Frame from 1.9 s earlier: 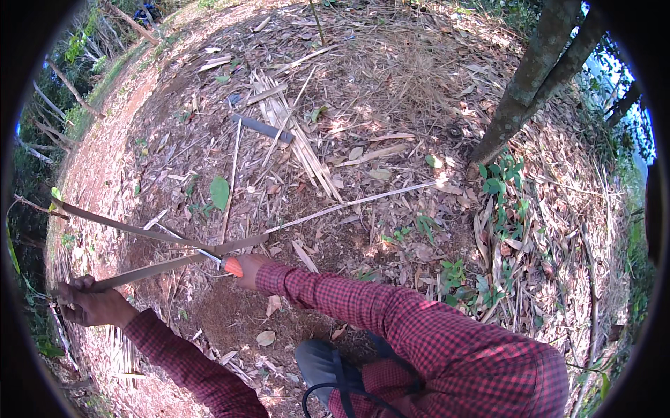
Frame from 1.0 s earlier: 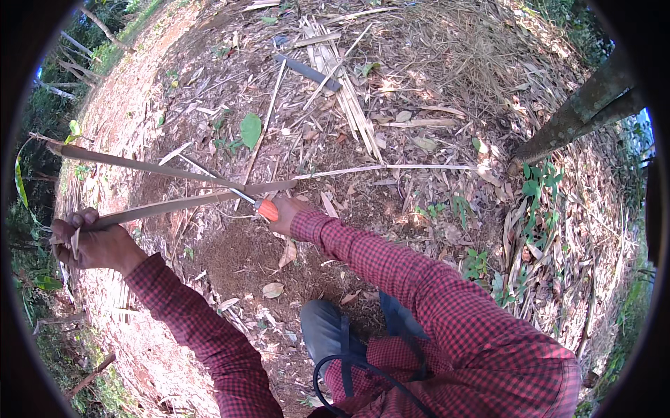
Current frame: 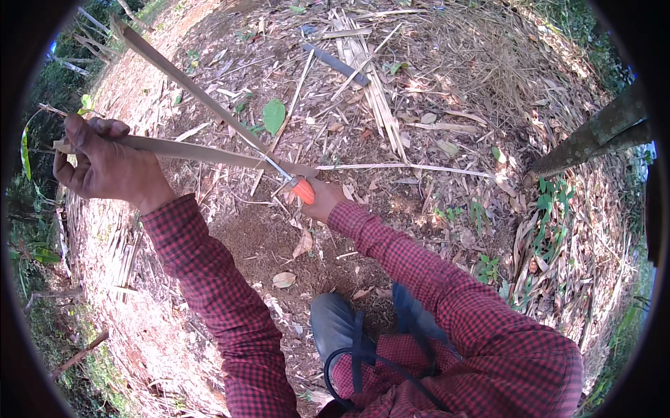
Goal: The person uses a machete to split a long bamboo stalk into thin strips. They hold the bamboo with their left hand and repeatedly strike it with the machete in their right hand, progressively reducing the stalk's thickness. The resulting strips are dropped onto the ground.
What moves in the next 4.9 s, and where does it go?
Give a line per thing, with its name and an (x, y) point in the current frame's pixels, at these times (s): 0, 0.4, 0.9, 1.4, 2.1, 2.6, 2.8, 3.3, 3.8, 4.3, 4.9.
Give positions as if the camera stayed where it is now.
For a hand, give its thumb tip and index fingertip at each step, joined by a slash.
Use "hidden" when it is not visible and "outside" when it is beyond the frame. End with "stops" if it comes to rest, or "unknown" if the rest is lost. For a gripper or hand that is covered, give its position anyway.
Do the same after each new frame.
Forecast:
machete with orange handle: (274, 167) (250, 164) (279, 156) (286, 153) (314, 176) (340, 185) (344, 187) (342, 173) (203, 65) (159, 86) (165, 104)
long bamboo slat: (199, 154) (195, 148) (195, 133) (201, 137) (196, 155) (207, 156) (199, 166) (171, 152) (199, 159) (203, 169) (212, 169)
thin bamboo strip: (194, 89) (181, 99) (207, 79) (227, 92) (272, 90) (225, 106) (287, 94) (367, 21) stops
left hand: (78, 125)/(69, 143) (72, 111)/(69, 130) (91, 90)/(80, 114) (94, 84)/(84, 105) (69, 132)/(70, 144) (64, 134)/(71, 132) (68, 154)/(69, 160) (81, 155)/(84, 141) (120, 118)/(108, 106) (143, 114)/(119, 95) (150, 109)/(125, 89)
right hand: (302, 211)/(305, 190) (304, 206)/(302, 176) (320, 195)/(322, 176) (328, 175)/(327, 158) (330, 202)/(333, 198) (362, 208)/(366, 199) (363, 212)/(368, 207) (358, 209)/(359, 193) (299, 201)/(304, 144) (268, 226)/(281, 158) (277, 236)/(290, 146)

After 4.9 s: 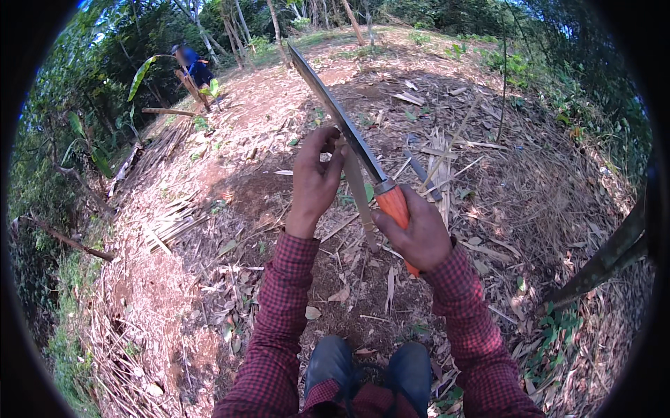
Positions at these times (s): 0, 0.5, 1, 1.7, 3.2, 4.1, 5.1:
machete with orange handle: (361, 155) (374, 154) (365, 169) (401, 165) (366, 220) (363, 217) (382, 271)
long bamboo slat: (357, 188) (366, 182) (357, 191) (373, 177) (346, 172) (337, 174) (313, 184)
thin bamboo strip: hidden hidden hidden (389, 139) (357, 148) (339, 152) (397, 183)
left hand: (347, 150)/(339, 134) (305, 16)/outside (355, 57)/(354, 39) (370, 123)/(364, 110) (303, 125)/(320, 132) (296, 133)/(312, 140) (251, 131)/(267, 141)
right hand: (377, 216)/(391, 194) (393, 220)/(409, 201) (394, 242)/(409, 221) (419, 205)/(428, 189) (366, 256)/(369, 250) (365, 247)/(367, 239) (385, 299)/(391, 296)

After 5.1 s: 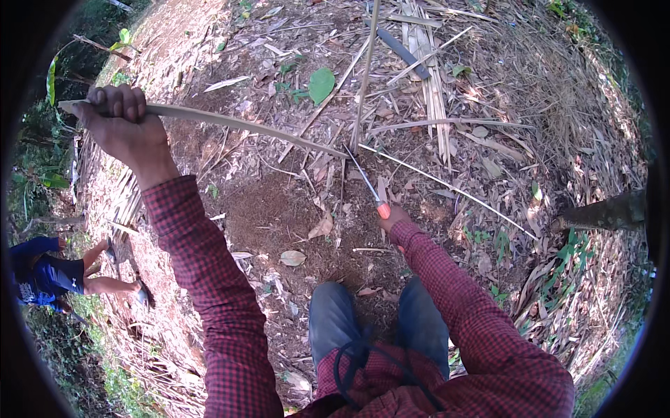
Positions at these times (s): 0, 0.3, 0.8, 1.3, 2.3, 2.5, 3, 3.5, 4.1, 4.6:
machete with orange handle: (368, 185) (383, 190) (338, 174) (218, 231) (242, 224) (276, 208) (308, 200) (332, 198) (325, 189) (241, 246)
long bamboo slat: (215, 119) (167, 164) (173, 194) (215, 243) (203, 232) (197, 236) (188, 225) (187, 213) (165, 244) (170, 268)
thin bamboo strip: (367, 63) (436, 121) stops
right hand: (380, 223)/(386, 214) (384, 211)/(388, 207) (360, 245)/(365, 221) (295, 286)/(294, 253) (312, 270)/(313, 240) (325, 251)/(326, 225) (339, 239)/(341, 219) (367, 232)/(369, 214) (353, 239)/(357, 224) (320, 292)/(318, 262)

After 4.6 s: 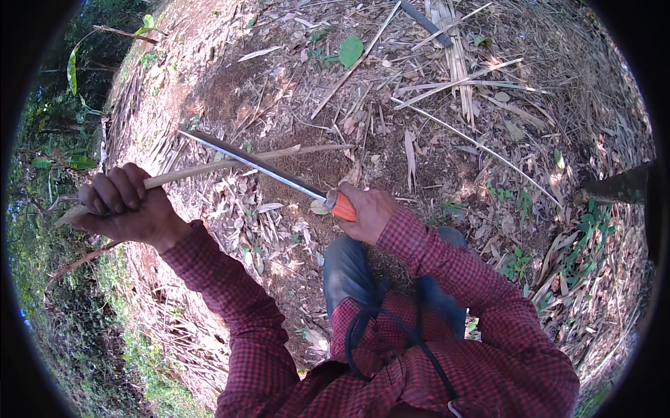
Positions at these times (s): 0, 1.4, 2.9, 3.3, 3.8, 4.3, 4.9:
machete with orange handle: (274, 176) (349, 169) (279, 169) (316, 161) (312, 162) (372, 166) (376, 167)
long bamboo slat: (209, 167) (228, 158) (216, 159) (221, 155) (220, 147) (225, 137) (225, 134)
left hand: (71, 226)/(104, 216) (78, 197)/(109, 193) (93, 203)/(122, 184) (95, 198)/(123, 181) (92, 188)/(121, 172) (89, 162)/(117, 145) (277, 141)/(294, 132)
right hand: (346, 223)/(346, 194) (381, 210)/(384, 187) (347, 212)/(347, 185) (359, 206)/(362, 181) (371, 202)/(372, 181) (401, 204)/(405, 189) (402, 202)/(405, 190)

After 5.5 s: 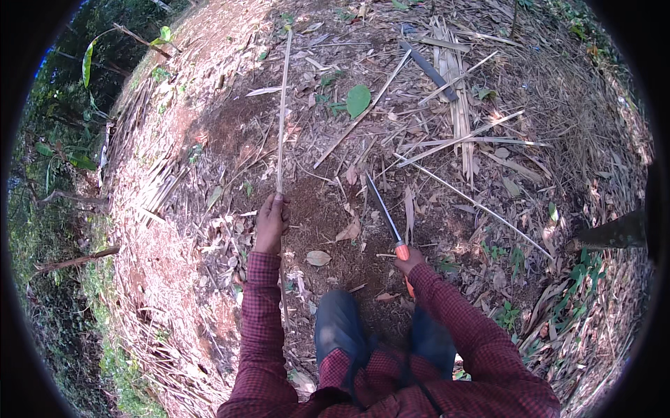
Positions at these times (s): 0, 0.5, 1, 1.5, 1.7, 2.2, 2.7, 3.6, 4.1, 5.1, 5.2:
machete with orange handle: (390, 225) (334, 229) (349, 236) (382, 182) (414, 138) (345, 245) (346, 232) (428, 133) (430, 129) (357, 251) (363, 245)
long bamboo slat: (281, 172) (323, 221) (325, 235) (329, 255) (338, 257) (324, 242) (317, 265) (319, 266) (337, 249) (323, 282) (327, 281)
left hand: (275, 194)/(285, 200) (317, 244)/(327, 253) (324, 258)/(326, 268) (317, 296)/(319, 306) (307, 332)/(308, 340) (321, 272)/(328, 279) (320, 283)/(325, 293) (311, 313)/(321, 319) (311, 321)/(321, 326) (318, 318)/(323, 324) (319, 317)/(324, 323)
right hand: (394, 260)/(398, 250) (401, 262)/(397, 237) (411, 239)/(400, 224) (444, 195)/(438, 173) (462, 167)/(465, 151) (413, 258)/(401, 235) (420, 233)/(407, 212) (459, 189)/(465, 169) (464, 178)/(469, 159) (407, 272)/(401, 255) (408, 267)/(406, 250)

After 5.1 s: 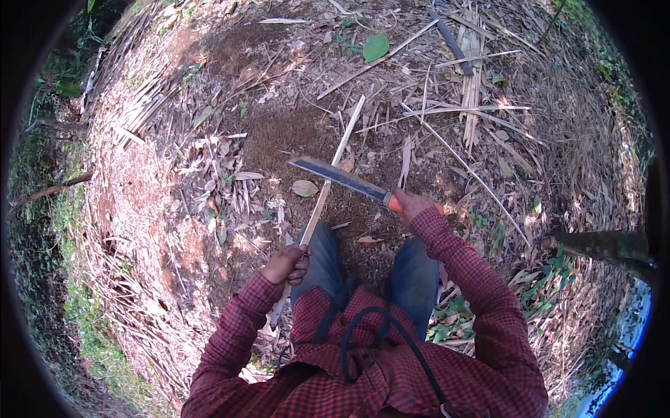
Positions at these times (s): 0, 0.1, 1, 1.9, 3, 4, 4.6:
machete with orange handle: (354, 184) (361, 179) (374, 175) (390, 133) (442, 137) (467, 223) (481, 188)
long bamboo slat: (319, 204) (324, 203) (260, 129) (310, 198) (359, 193) (288, 140) (288, 140)
thin bamboo strip: (466, 109) (466, 109) (466, 109) (466, 109) (466, 109) (466, 109) (373, 8)
left hand: (304, 245)/(308, 253) (306, 244)/(310, 252) (303, 191)/(315, 195) (303, 213)/(294, 213) (303, 259)/(298, 270) (409, 117)/(406, 116) outside
right hand: (400, 215)/(398, 197) (402, 211)/(403, 193) (371, 225)/(377, 210) (428, 187)/(435, 164) (467, 181)/(474, 167) (456, 262)/(466, 260) (457, 234)/(467, 233)

